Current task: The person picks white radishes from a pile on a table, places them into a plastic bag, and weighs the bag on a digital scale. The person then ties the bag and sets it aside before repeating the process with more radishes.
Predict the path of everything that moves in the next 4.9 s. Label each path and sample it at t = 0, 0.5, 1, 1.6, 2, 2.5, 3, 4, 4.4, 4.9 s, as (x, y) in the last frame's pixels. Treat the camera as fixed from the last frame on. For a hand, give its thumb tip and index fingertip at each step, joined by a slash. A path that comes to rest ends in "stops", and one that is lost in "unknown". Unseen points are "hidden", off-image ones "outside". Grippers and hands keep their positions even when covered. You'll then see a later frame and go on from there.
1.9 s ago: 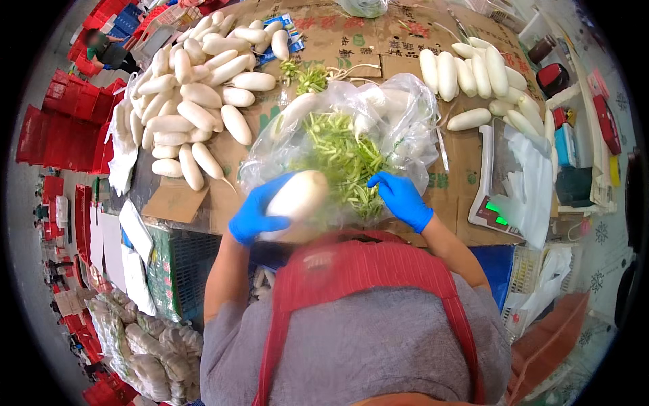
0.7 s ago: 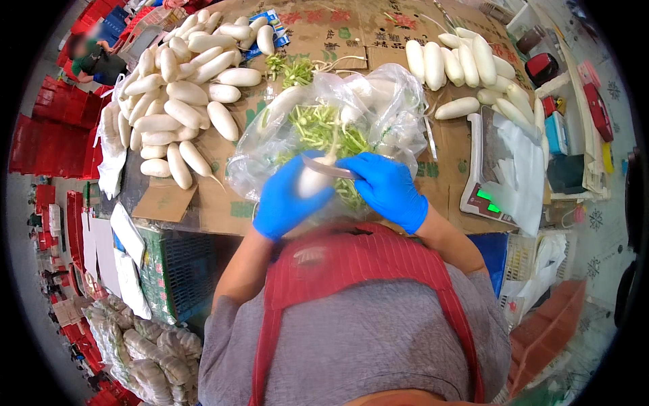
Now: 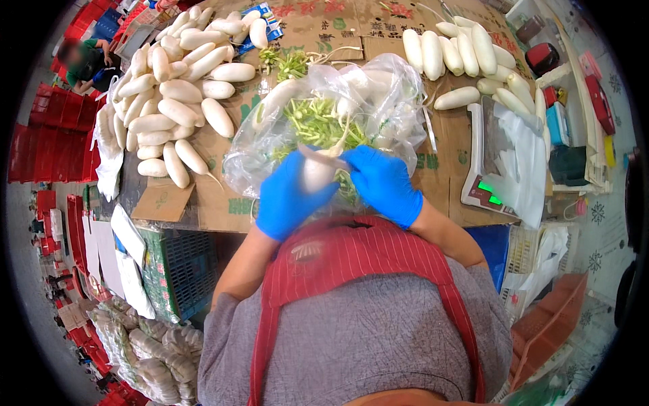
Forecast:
curved knife with wooden handle: (341, 164) (373, 158) (358, 175) (368, 157) (367, 155) (364, 151) (362, 146) (380, 153) (386, 157) (380, 200)
white radish: (317, 175) (286, 173) (162, 154) (153, 123) stops
white radish: hidden hidden hidden hidden hidden (375, 136) (314, 182) (299, 177) (326, 143) (335, 158)
clear plastic bag with green stems: (327, 130) (327, 130) (327, 130) (327, 130) (344, 128) (346, 127) (337, 129) stops
left hand: (333, 183)/(317, 153) (298, 181)/(280, 158) (141, 150)/(153, 136) (337, 183)/(345, 180) (382, 131)/(378, 115) (379, 130)/(377, 131) (310, 183)/(319, 148) (307, 175)/(309, 146) (273, 91)/(308, 86) (301, 150)/(308, 104)
right hand: (353, 169)/(349, 164) (382, 161)/(377, 159) (354, 186)/(346, 186) (369, 171)/(367, 158) (405, 136)/(415, 107) (406, 144)/(418, 117) (343, 163)/(339, 151) (366, 166)/(355, 157) (360, 180)/(344, 139) (370, 153)/(346, 162)

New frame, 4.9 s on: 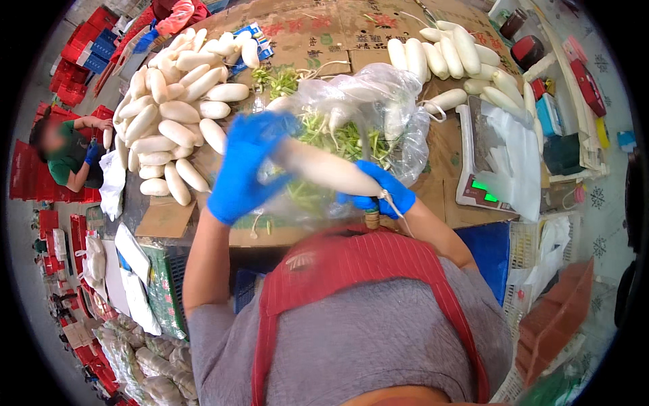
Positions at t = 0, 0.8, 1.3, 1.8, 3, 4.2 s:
curved knife with wooden handle: (372, 206) (337, 157) (372, 166) (366, 170) (376, 170) (408, 154)
white radish: (324, 168) (307, 181) (291, 167) (309, 151) (306, 148) (377, 109)
left hand: (291, 162)/(293, 119) (310, 198)/(301, 157) (295, 187)/(286, 151) (270, 130)/(283, 109) (261, 130)/(280, 114) (355, 115)/(362, 102)
right hand: (359, 161)/(337, 172) (348, 165)/(341, 153) (371, 174)/(365, 168) (347, 176)/(332, 152) (361, 171)/(354, 147) (401, 147)/(381, 139)

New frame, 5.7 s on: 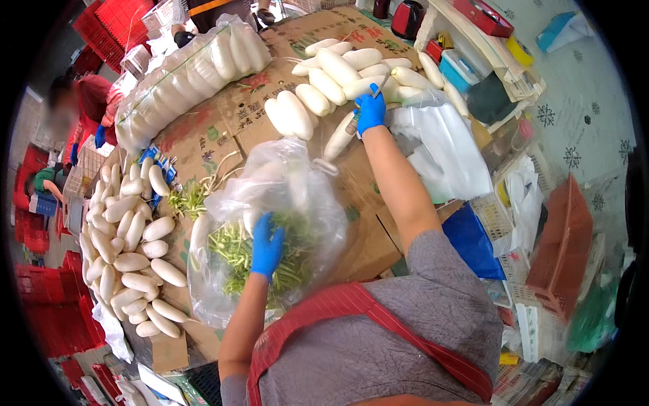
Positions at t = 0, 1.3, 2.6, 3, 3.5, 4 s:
curved knife with wooden handle: (365, 108) (313, 170) (276, 288) (303, 255) (299, 262) (264, 272)
white radish: (364, 87) (360, 105) stops
white radish: (253, 221) (229, 216) (240, 342) (227, 341) (224, 299) (225, 331)
clear plastic bag with green stems: (269, 231) (260, 234) (255, 237) stops
left hand: (280, 230)/(269, 214) (221, 223)/(230, 225) (274, 320)/(260, 292) (267, 319)/(246, 289) (216, 294)/(208, 279) (242, 289)/(235, 268)
right hand: (363, 96)/(370, 86) (301, 186)/(301, 169) (290, 288)/(280, 284) (301, 267)/(297, 266) (279, 278)/(268, 255) (270, 272)/(259, 269)

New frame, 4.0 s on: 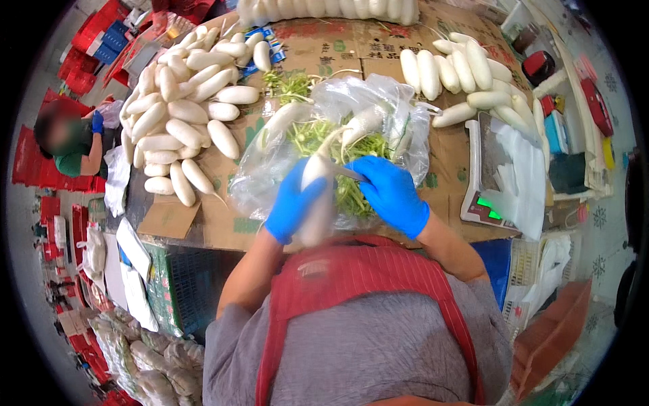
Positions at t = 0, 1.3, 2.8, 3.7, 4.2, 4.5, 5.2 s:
curved knife with wooden handle: (355, 176) (395, 194) (501, 114) (423, 143) (345, 174) (341, 192) (374, 183)
white radish: (316, 198) (349, 172) (505, 87) stops
white radish: (363, 124) (363, 124) (362, 128) (287, 199) (304, 207) (316, 207) (323, 207)
left hand: (323, 180)/(319, 159) (298, 139)/(323, 134) (360, 154)/(364, 142) (278, 213)/(281, 197) (314, 203)/(302, 176) (330, 217)/(311, 183) (325, 221)/(325, 181)
right hand: (361, 179)/(351, 171) (384, 179)/(365, 175) (499, 97)/(494, 93) (329, 178)/(326, 160) (330, 177)/(326, 176) (355, 202)/(349, 193) (358, 197)/(350, 195)

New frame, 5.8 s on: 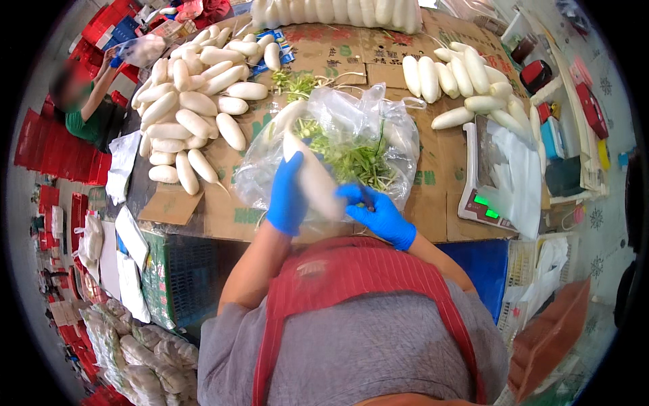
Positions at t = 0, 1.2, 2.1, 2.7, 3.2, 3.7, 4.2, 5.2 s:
curved knife with wooden handle: (365, 201) (370, 181) (438, 158) (468, 149) (503, 135) (505, 150) (473, 139) (408, 165)
white radish: (313, 177) (305, 164) (355, 157) (489, 104) (516, 104) (508, 107) stops
left hand: (296, 159)/(309, 151) (283, 144)/(279, 122) (314, 125)/(330, 118) (341, 150)/(343, 142) (373, 163)/(379, 157) (398, 140)/(401, 114) (419, 114)/(420, 108) (383, 162)/(386, 132)
right hand: (348, 210)/(343, 188) (343, 192)/(339, 173) (388, 163)/(362, 169) (474, 134)/(461, 128) (514, 116)/(512, 116) (511, 127)/(508, 125) (477, 126)/(472, 115) (421, 140)/(415, 141)

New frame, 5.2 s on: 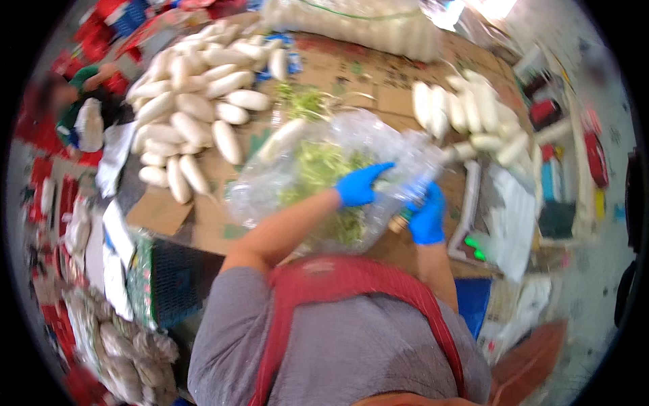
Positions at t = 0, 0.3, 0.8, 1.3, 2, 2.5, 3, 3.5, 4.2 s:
curved knife with wooden handle: (411, 208) (438, 225) (442, 219) (434, 176) (424, 215) (406, 224) (332, 228) (322, 228) (365, 222)
white radish: hidden (394, 207) (390, 195) (342, 202) (420, 184) (411, 187) (286, 207) (282, 232) (306, 216)
clear plastic bag with green stems: (333, 183) (351, 186) (351, 179) (349, 175) (338, 184) stops
left hand: (386, 198)/(393, 166) (399, 197)/(401, 179) (409, 191)/(406, 161) (350, 196)/(360, 193) (387, 186)/(384, 195) (318, 192)/(316, 184) (297, 220)/(284, 189) (299, 240)/(291, 200) (289, 179)/(312, 168)
right hand: (428, 184)/(422, 185) (449, 205)/(440, 195) (458, 202)/(450, 194) (444, 160)/(436, 160) (416, 199)/(429, 175) (423, 161)/(409, 143) (324, 219)/(308, 226) (332, 234)/(326, 222) (344, 230)/(336, 211)

